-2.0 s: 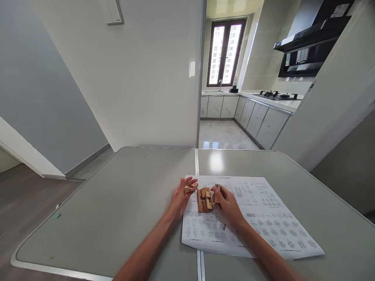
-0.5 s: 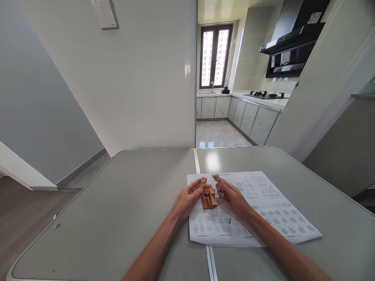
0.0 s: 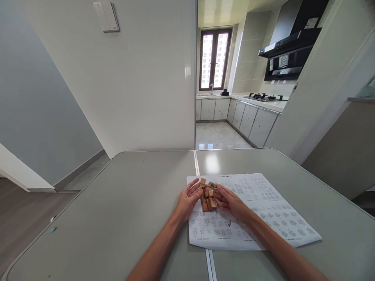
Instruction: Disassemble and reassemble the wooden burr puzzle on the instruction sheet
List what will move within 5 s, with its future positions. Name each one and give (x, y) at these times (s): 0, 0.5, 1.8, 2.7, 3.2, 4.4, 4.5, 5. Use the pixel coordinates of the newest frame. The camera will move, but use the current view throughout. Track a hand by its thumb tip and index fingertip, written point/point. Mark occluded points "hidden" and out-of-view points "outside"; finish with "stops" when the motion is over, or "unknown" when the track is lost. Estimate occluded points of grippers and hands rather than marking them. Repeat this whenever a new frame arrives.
small wooden burr puzzle: (202, 184) (205, 185) (216, 192) (213, 192) (196, 185) (206, 189) stops
left hand: (203, 192)/(200, 179) (205, 192)/(200, 178) (216, 199)/(215, 187) (222, 209)/(212, 187) (206, 189)/(197, 182) (212, 201)/(205, 182) (212, 202)/(206, 183) (216, 203)/(207, 185)
right hand: (217, 186)/(212, 190) (216, 190)/(211, 191) (219, 187)/(214, 190) (219, 185)/(217, 193) (211, 207)/(214, 198) (215, 194)/(213, 190) stops

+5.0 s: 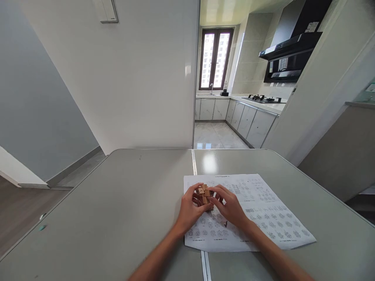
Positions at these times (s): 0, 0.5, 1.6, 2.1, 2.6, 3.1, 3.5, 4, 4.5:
small wooden burr puzzle: (204, 192) (205, 192) (216, 181) (246, 179) (254, 181) stops
left hand: (213, 204)/(205, 185) (214, 205)/(204, 184) (208, 196)/(201, 183) (200, 194)/(200, 190) (207, 201)/(204, 191) (214, 220)/(205, 188) (207, 218)/(200, 186) stops
right hand: (211, 197)/(207, 191) (212, 193)/(209, 195) (222, 182)/(220, 193) (243, 176)/(244, 180) (253, 175)/(251, 180) (231, 177)/(229, 182) (208, 212)/(205, 186) (208, 211)/(206, 186) (209, 203)/(208, 184)

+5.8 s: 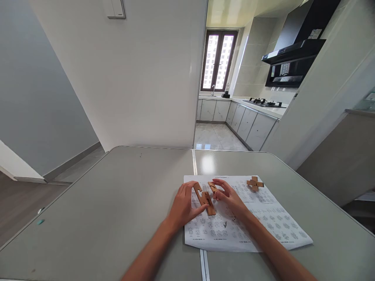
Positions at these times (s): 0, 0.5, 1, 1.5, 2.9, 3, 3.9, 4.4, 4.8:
right hand: (215, 191)/(213, 181) (215, 190)/(212, 181) (215, 191)/(212, 181) (214, 191)/(212, 182) (214, 192)/(212, 183) (213, 193)/(212, 183) (208, 204)/(208, 184) (210, 196)/(212, 182) (209, 200)/(211, 183)

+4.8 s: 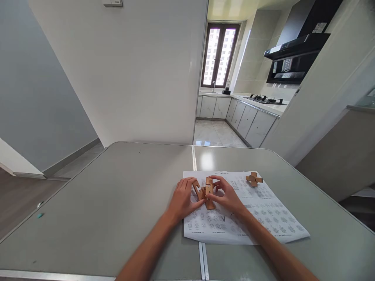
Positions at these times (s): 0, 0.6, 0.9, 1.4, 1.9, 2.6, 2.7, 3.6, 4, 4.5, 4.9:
long notched wooden piece: (197, 190) (195, 190) (195, 190) (188, 186) stops
long slotted wooden piece: (209, 202) (209, 202) (209, 202) (209, 202) (203, 193) (196, 188) (196, 188) (199, 193) (199, 195) (201, 185) (197, 192)
left hand: (203, 201)/(199, 182) (200, 199)/(195, 182) (201, 199)/(195, 182) (215, 215)/(211, 187) (209, 205)/(202, 181) (202, 198)/(198, 176) (201, 198)/(199, 178) (204, 203)/(204, 183) (206, 205)/(205, 185) (202, 188)/(197, 181) (202, 185)/(199, 194)
right hand: (207, 195)/(209, 178) (205, 199)/(207, 180) (205, 199)/(207, 181) (214, 184)/(212, 176) (217, 180)/(215, 179) (214, 184)/(213, 184) (214, 185)/(213, 185) (212, 189)/(210, 190) (212, 188)/(208, 188) (217, 181)/(211, 184) (213, 186)/(209, 189)

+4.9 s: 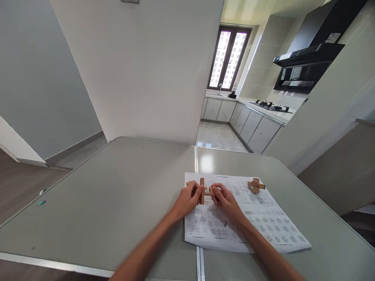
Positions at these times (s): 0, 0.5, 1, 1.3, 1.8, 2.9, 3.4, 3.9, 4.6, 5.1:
long notched wooden piece: (207, 192) (207, 191) (202, 193) (201, 194) (200, 195) (202, 196) (202, 198) (206, 192) (212, 182) (211, 181)
long notched wooden piece: (190, 186) (190, 186) (190, 186) (190, 186) (190, 186) (190, 186) (190, 186) (190, 186) (190, 186) (197, 192)
long slotted wooden piece: (202, 191) (202, 190) (207, 195) (208, 194) (207, 197) (207, 202) (206, 202) (211, 190) (218, 185) (216, 184)
left hand: (204, 185)/(200, 195) (203, 185)/(201, 193) (209, 192)/(205, 192) (212, 197)/(205, 190) (210, 194)/(205, 189) (207, 188)/(210, 196) (207, 189)/(210, 190) (217, 202)/(210, 179) (208, 202)/(200, 174) (205, 202)/(195, 181)
right hand: (215, 187)/(211, 190) (215, 188)/(215, 193) (212, 191)/(210, 196) (213, 190)/(211, 194) (213, 193)/(210, 198) (212, 195)/(210, 200) (211, 194)/(211, 197) (217, 187)/(216, 194) (223, 182)/(220, 188) (223, 183)/(220, 186)

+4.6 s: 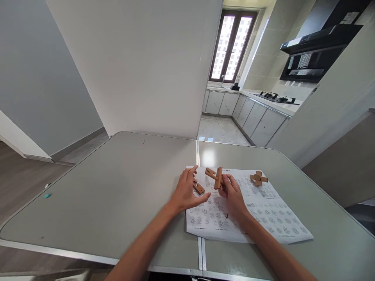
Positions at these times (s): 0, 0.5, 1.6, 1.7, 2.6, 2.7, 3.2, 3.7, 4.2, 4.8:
long notched wooden piece: (213, 175) (212, 174) (197, 188) stops
long notched wooden piece: (198, 187) (198, 185) (200, 178) (201, 179) (202, 182) (201, 182) (202, 182) (202, 183) stops
long slotted wooden piece: (219, 178) (217, 177) (203, 195) (203, 196) (205, 195) (205, 194) (206, 194) hidden hidden hidden
left hand: (209, 195)/(200, 167) (205, 194)/(196, 174) (207, 186)/(195, 165) (208, 188)/(197, 166) (207, 195)/(202, 172) (206, 195)/(201, 172) (210, 196)/(201, 171) (208, 196)/(201, 170) (206, 197)/(204, 173) (209, 199)/(205, 175)
right hand: (224, 175)/(221, 181) (224, 175)/(221, 179) (209, 190)/(205, 188) (210, 190)/(205, 188) (209, 191)/(205, 187) (209, 191)/(205, 187) (210, 191)/(205, 187) (210, 191)/(205, 187) (210, 191)/(205, 187) (212, 188)/(208, 187)

